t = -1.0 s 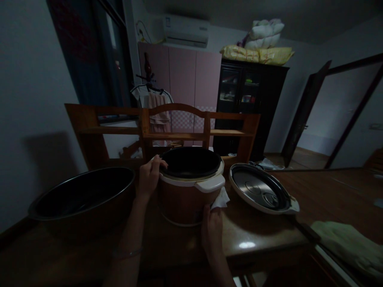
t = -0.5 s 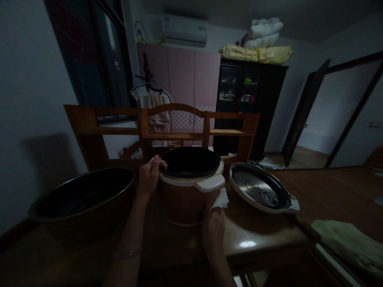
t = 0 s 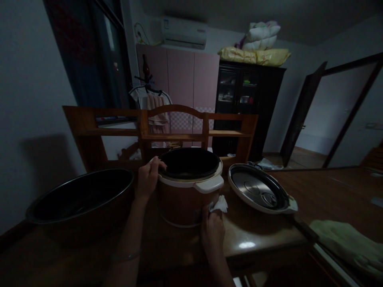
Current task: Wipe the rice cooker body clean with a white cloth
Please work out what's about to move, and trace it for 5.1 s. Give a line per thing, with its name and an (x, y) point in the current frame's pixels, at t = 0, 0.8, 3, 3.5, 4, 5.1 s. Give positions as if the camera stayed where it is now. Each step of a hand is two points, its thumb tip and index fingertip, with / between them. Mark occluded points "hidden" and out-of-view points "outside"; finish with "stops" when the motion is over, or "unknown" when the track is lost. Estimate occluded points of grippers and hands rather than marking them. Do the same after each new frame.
white cloth: (220, 206) (220, 201) (221, 193) (226, 175) (226, 184) (223, 196)
right hand: (208, 207)/(208, 215) (207, 209)/(205, 213) (212, 207)/(211, 202) (222, 190)/(217, 182) (223, 198)/(220, 195) (218, 209)/(219, 192)

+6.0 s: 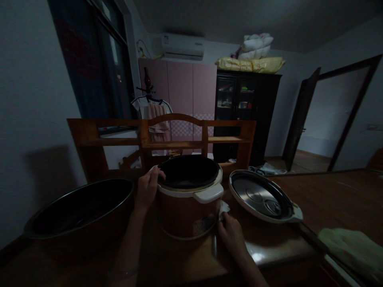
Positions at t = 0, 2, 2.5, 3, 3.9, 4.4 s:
white cloth: (224, 209) (224, 211) (227, 187) (224, 194) (222, 213) (216, 210)
right hand: (222, 222)/(220, 222) (217, 215)/(209, 211) (225, 195)/(219, 184) (219, 210)/(218, 194) (218, 222)/(210, 215) (201, 231)/(214, 208)

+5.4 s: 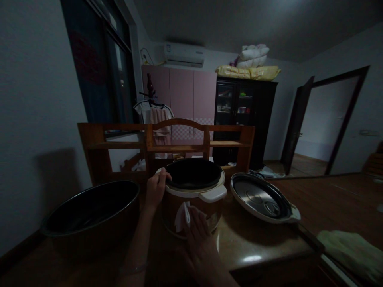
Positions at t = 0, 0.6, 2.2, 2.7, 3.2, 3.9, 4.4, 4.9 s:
white cloth: (184, 216) (176, 210) (221, 206) (229, 190) (227, 201) (226, 214) (222, 219) (224, 214)
right hand: (180, 247)/(183, 217) (171, 237)/(171, 218) (208, 225)/(208, 210) (222, 200)/(219, 190) (224, 202)/(220, 197) (219, 219)/(211, 215) (211, 242)/(209, 229) unknown

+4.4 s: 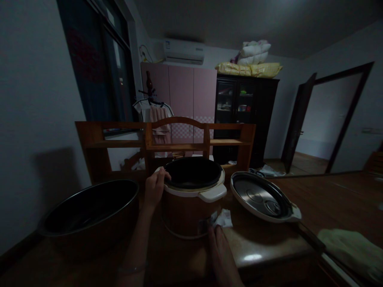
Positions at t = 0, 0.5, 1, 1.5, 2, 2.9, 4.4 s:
white cloth: (222, 218) (224, 214) (227, 209) (227, 208) (227, 204) (220, 206) (223, 206)

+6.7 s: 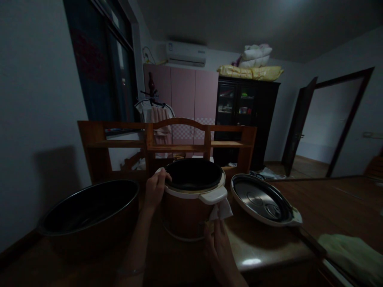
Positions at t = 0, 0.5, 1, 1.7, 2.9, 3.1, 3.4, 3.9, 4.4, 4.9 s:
white cloth: hidden (224, 203) (222, 208) (215, 220) (221, 224) (220, 224) (220, 225) (219, 223) (216, 213) (221, 216)

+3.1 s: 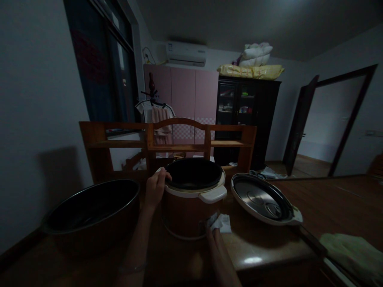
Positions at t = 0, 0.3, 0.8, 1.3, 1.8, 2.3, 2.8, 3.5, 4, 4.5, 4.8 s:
white cloth: (220, 223) (220, 224) (219, 222) (215, 212) (221, 215) (222, 215) (221, 212) (220, 206) (224, 206) (229, 202) (229, 204)

